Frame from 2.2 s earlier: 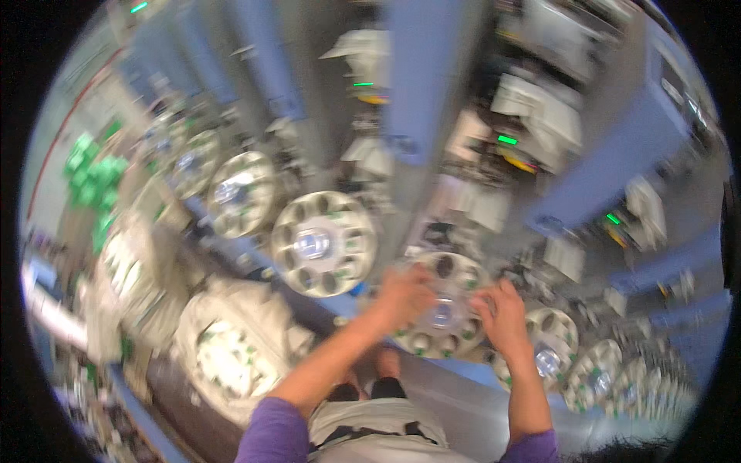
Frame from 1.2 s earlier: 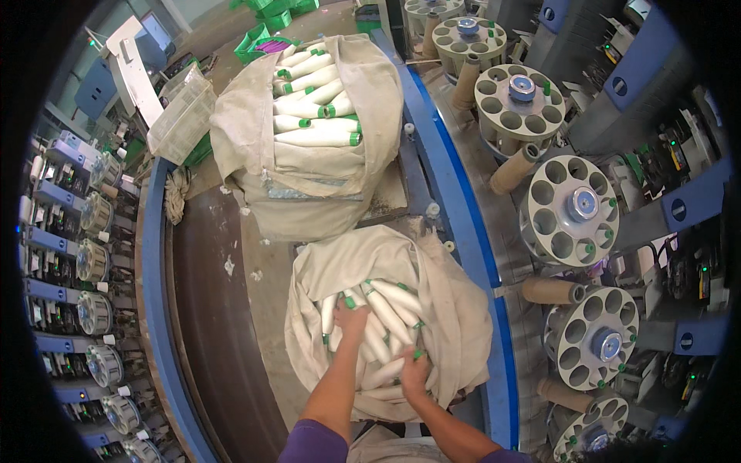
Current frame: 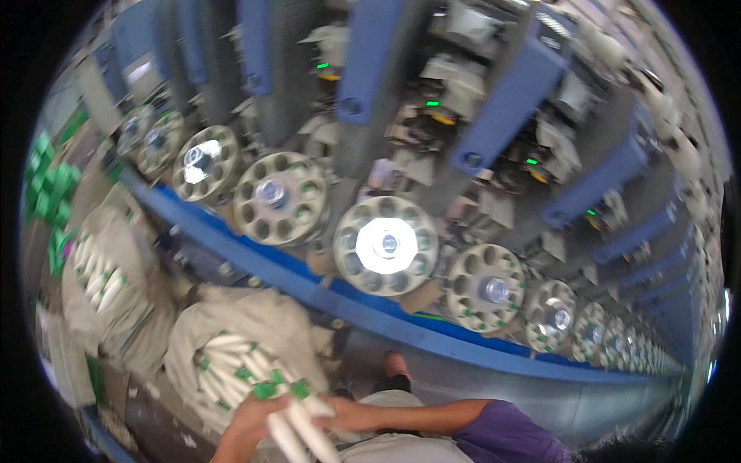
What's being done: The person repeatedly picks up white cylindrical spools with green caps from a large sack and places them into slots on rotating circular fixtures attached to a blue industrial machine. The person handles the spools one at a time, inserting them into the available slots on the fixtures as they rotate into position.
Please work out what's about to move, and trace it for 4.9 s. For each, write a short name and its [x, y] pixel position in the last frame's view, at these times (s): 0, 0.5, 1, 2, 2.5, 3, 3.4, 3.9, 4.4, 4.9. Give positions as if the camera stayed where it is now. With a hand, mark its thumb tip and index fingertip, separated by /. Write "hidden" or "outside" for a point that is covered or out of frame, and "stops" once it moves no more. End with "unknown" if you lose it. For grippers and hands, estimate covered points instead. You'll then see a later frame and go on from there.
bunch of white spools with green caps: [295, 426] [316, 370] [335, 339] [323, 323] [356, 303] [354, 300] [333, 309] [322, 283] [303, 294] [322, 243]
left hand: [285, 397]/[289, 385] [296, 369]/[307, 349] [332, 341]/[327, 328] [290, 286]/[288, 279] [341, 295]/[331, 284] [355, 300]/[349, 285] [305, 279]/[306, 275] [301, 273]/[292, 270] [284, 263]/[280, 252] [299, 230]/[293, 221]
right hand: [313, 418]/[305, 404] [364, 327]/[347, 366] [405, 308]/[404, 325] [388, 313]/[385, 318] [417, 250]/[416, 253] [357, 275]/[352, 279] [393, 240]/[385, 243] [379, 267]/[378, 281] [342, 293]/[336, 293] [394, 216]/[387, 231]

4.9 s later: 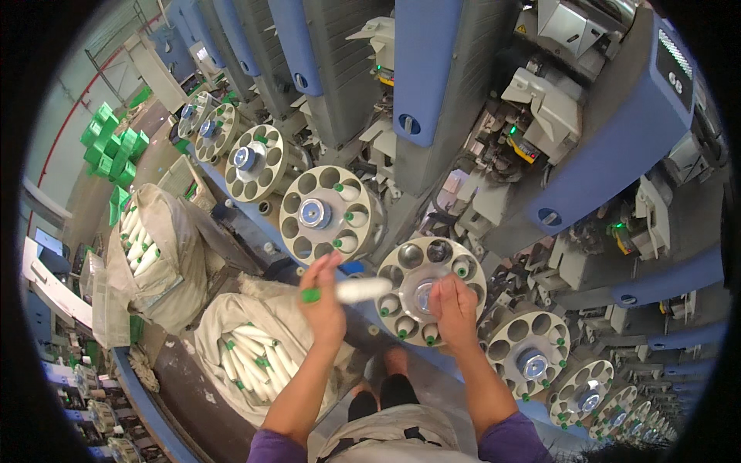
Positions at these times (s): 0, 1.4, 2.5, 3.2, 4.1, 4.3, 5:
bunch of white spools with green caps: hidden [255, 366] [231, 360] [197, 373] [210, 326] [227, 319] [238, 318]
left hand: [328, 275]/[325, 260] [252, 354]/[246, 352] [230, 356]/[231, 342] [181, 356]/[192, 343] [184, 312]/[194, 296] [194, 306]/[201, 296] [214, 314]/[218, 301]
right hand: [434, 282]/[423, 297] [263, 338]/[257, 326] [249, 332]/[257, 314] [259, 344]/[255, 353] [279, 292]/[278, 295] [283, 297]/[286, 290] [293, 220]/[297, 203]

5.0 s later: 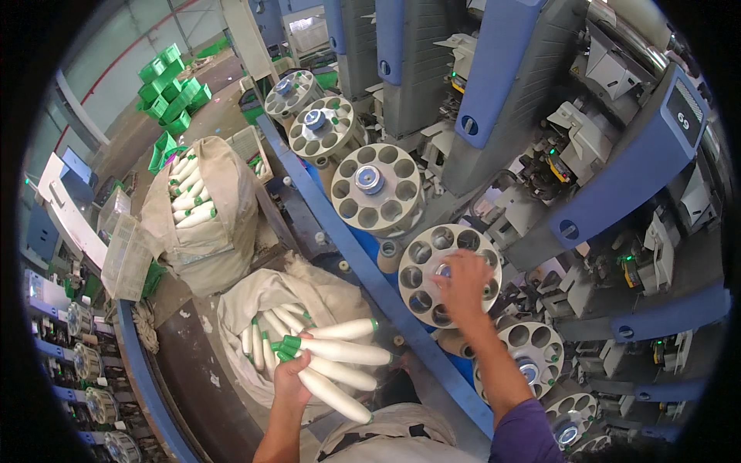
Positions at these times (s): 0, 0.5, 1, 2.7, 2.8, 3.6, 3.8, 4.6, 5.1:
bunch of white spools with green caps: [333, 362] [399, 327] [394, 325] [331, 327] [333, 327] [361, 310] [349, 331] [359, 329] [329, 335]
left hand: [305, 354]/[307, 336] [399, 342]/[396, 324] [400, 331]/[400, 312] [296, 290]/[299, 290] [300, 294]/[302, 292] [323, 269]/[336, 270] [293, 306]/[312, 311] [296, 307]/[310, 330] [283, 322]/[292, 325]
right hand: [429, 274]/[439, 258] [454, 269]/[461, 252] [440, 286]/[434, 281] [429, 321]/[424, 328] [432, 317]/[426, 325] [403, 321]/[400, 319] [437, 316]/[432, 325] [415, 311]/[409, 313] [442, 308]/[439, 317]

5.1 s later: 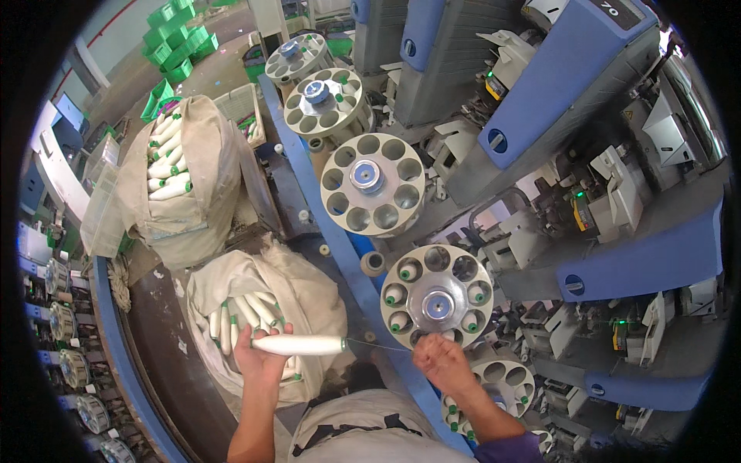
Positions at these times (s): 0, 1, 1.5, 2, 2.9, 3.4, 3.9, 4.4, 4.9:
bunch of white spools with green caps: [299, 345] [288, 349] [301, 394] [306, 409] hidden hidden hidden hidden hidden
bunch of white spools with green caps: hidden hidden hidden hidden [255, 348] [248, 348] [265, 353] [218, 372] [184, 363]
left hand: [251, 325]/[260, 331] [268, 338]/[284, 335] [299, 369]/[321, 378] [321, 403]/[330, 393] [260, 353]/[247, 343] [262, 348]/[239, 331] [264, 351]/[257, 342] [205, 352]/[217, 337] [166, 339]/[181, 322]
right hand: [425, 345]/[420, 353] [301, 379]/[309, 374] [322, 385]/[316, 371] [411, 330]/[411, 332] [281, 337]/[282, 325] [266, 320]/[267, 304] [287, 324]/[285, 322] [264, 305]/[253, 312] [238, 353]/[240, 337]

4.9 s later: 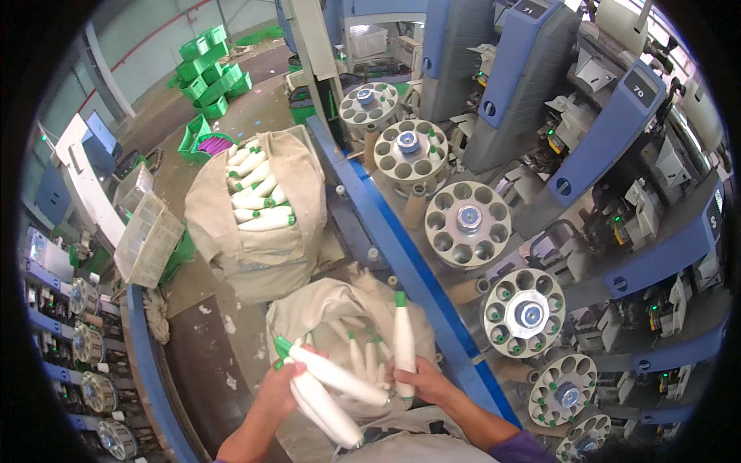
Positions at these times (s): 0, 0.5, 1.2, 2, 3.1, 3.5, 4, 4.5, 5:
bunch of white spools with green caps: [328, 391] [339, 427] [353, 379] [422, 314] [415, 283] [459, 258] [453, 257] [457, 262] [429, 259]
left hand: [308, 369]/[318, 352] [303, 400]/[319, 395] [327, 364]/[338, 348] [416, 319]/[413, 308] [392, 246]/[394, 243] [441, 240]/[437, 232] [443, 233]/[439, 228] [447, 235]/[442, 224] [407, 215]/[421, 226]
right hand: [392, 370]/[380, 359] [421, 386]/[417, 366] [389, 340]/[375, 360] [444, 299]/[445, 292] [452, 288]/[449, 293] [524, 218]/[520, 230] [470, 243]/[469, 246] [491, 234]/[488, 233] [459, 257]/[454, 253]

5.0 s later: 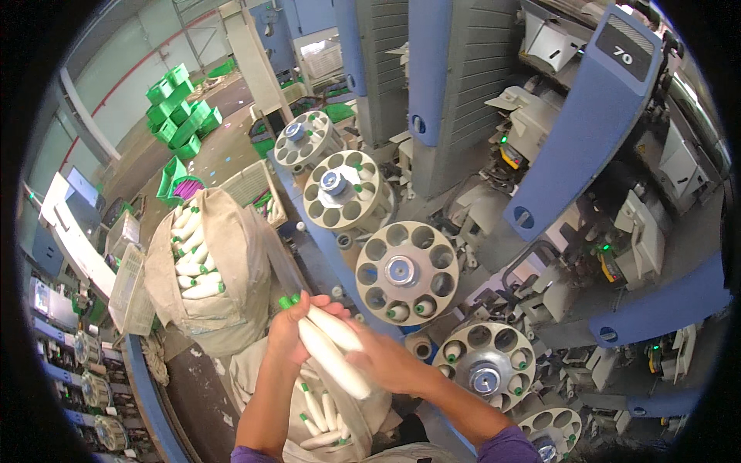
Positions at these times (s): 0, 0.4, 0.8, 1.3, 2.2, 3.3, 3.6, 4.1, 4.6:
open beige cloth sack of spools: [307, 405] [307, 405] [307, 405] [307, 405] [307, 405] [307, 405] [312, 399] [278, 401] [295, 403]
bunch of white spools with green caps: [330, 343] [349, 328] [414, 263] [356, 297] [366, 261] hidden hidden hidden hidden
left hand: [298, 295]/[321, 302] [319, 301]/[318, 296] [403, 243]/[398, 233] [333, 255]/[336, 245] [375, 259]/[376, 249] [323, 422]/[313, 409] [328, 448]/[321, 448] [296, 462]/outside [306, 443]/[310, 445]
right hand: [356, 345]/[359, 334] [442, 310]/[433, 328] [491, 245]/[479, 258] [426, 314]/[419, 322] [414, 245]/[423, 245] [388, 260]/[388, 246] [327, 411]/[322, 404] [358, 406]/[349, 399] [329, 411]/[327, 404]

